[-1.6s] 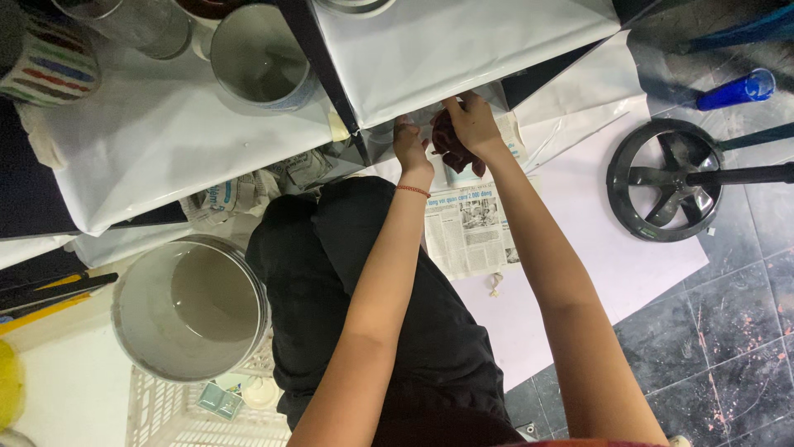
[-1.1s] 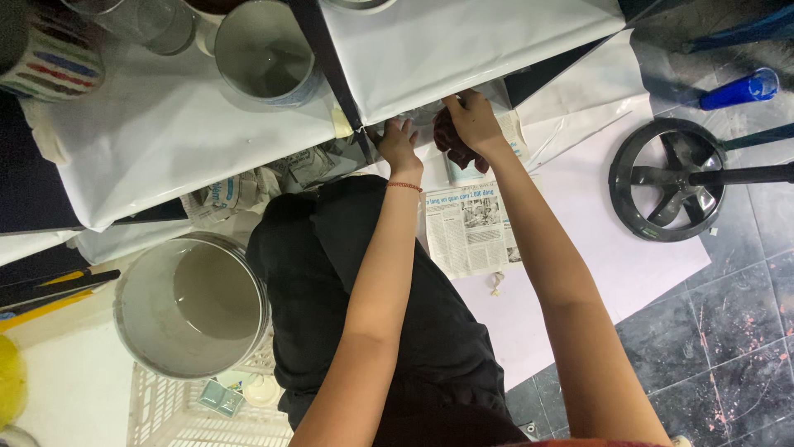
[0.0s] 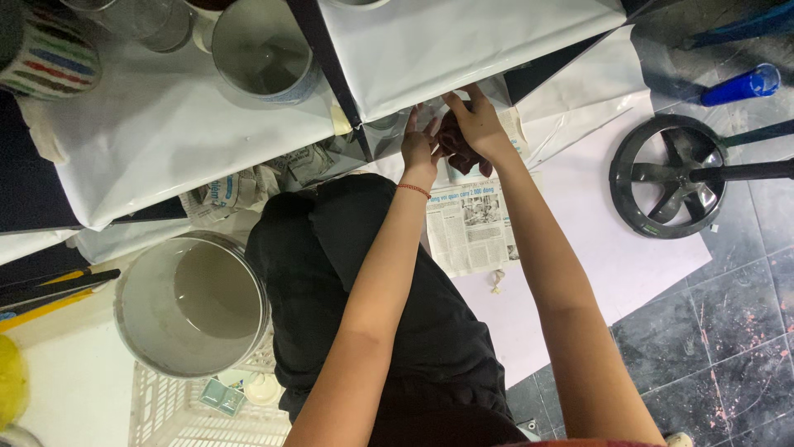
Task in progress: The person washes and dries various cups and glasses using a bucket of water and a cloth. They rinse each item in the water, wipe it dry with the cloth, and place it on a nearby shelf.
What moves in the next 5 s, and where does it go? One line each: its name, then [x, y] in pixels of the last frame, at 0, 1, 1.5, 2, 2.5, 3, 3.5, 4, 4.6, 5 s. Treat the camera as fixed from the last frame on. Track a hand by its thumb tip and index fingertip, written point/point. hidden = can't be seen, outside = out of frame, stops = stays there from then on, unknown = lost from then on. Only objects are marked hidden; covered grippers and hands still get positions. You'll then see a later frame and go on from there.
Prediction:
maroon cloth: [459, 147] [453, 232] [270, 339] [268, 268] [296, 222] [308, 218] [264, 280] stops
small clear footed glass with sticker: hidden hidden hidden [307, 356] [307, 356] [307, 356] [307, 356] [307, 356] [313, 355] [208, 436]
left hand: [421, 129]/[417, 103] [440, 250]/[429, 192] [255, 340]/[264, 316] [253, 298]/[241, 275] [303, 232]/[294, 218] [320, 226]/[313, 216] [266, 283]/[247, 276] [334, 331]/[324, 338] [335, 331]/[336, 329] [250, 377]/[241, 380]
right hand: [449, 94]/[454, 85] [473, 191]/[452, 177] [275, 351]/[275, 308] [258, 248]/[251, 235] [305, 220]/[287, 203] [298, 226]/[289, 213] [229, 280]/[219, 276] [254, 368]/[245, 357] [268, 362]/[258, 358] [269, 381]/[249, 373]

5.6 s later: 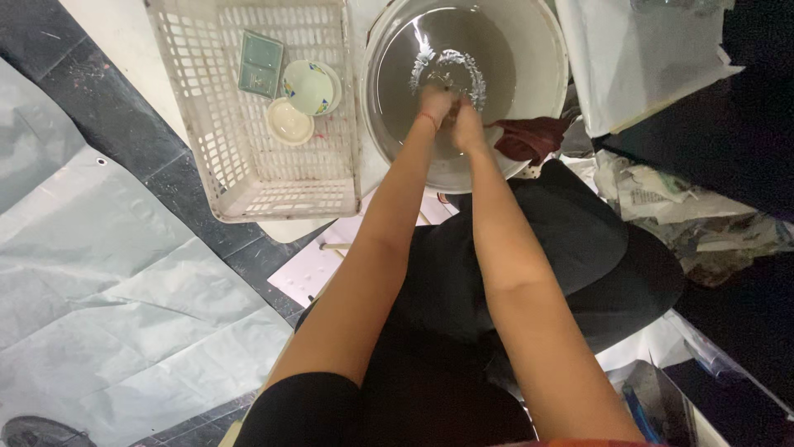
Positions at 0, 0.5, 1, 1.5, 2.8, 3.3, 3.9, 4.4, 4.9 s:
small clear footed glass with sticker: [450, 102] [449, 92] [445, 113] [445, 114] [435, 126] [471, 141] [496, 140] [502, 146] [504, 148]
left hand: [459, 88]/[455, 80] [445, 92]/[443, 84] [433, 108]/[436, 105] [440, 109]/[433, 107] [425, 113]/[424, 76] [460, 133]/[464, 77] [484, 136]/[484, 73] [488, 138]/[486, 71] [496, 140]/[498, 90]
right hand: [442, 108]/[443, 92] [432, 114]/[440, 79] [439, 112]/[429, 102] [448, 89]/[436, 107] [450, 93]/[444, 101] [478, 124]/[474, 117] [487, 122]/[496, 125] [492, 130]/[497, 129] [492, 132]/[506, 132]

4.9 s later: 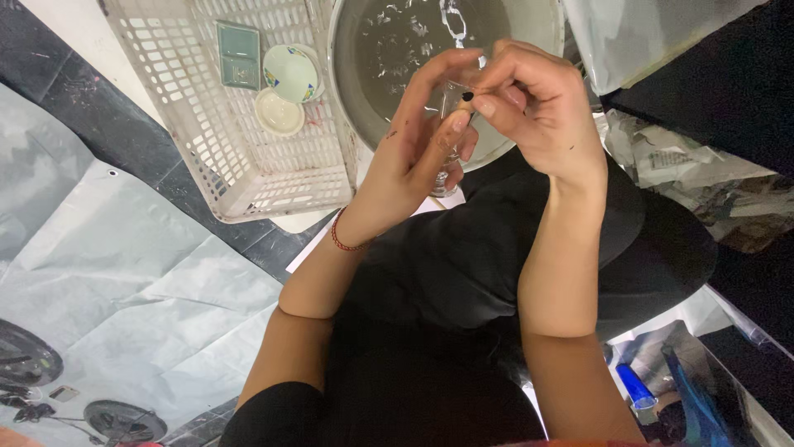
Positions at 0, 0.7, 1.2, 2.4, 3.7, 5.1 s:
left hand: [466, 116]/[467, 56] [467, 116]/[466, 57] [457, 110]/[450, 48] [453, 105]/[436, 41] [451, 101]/[441, 43] [455, 97]/[439, 33]
right hand: [470, 104]/[486, 102] [468, 99]/[486, 99] [464, 100]/[478, 97] [459, 93]/[472, 90] [461, 86]/[465, 83] [456, 76]/[468, 76]

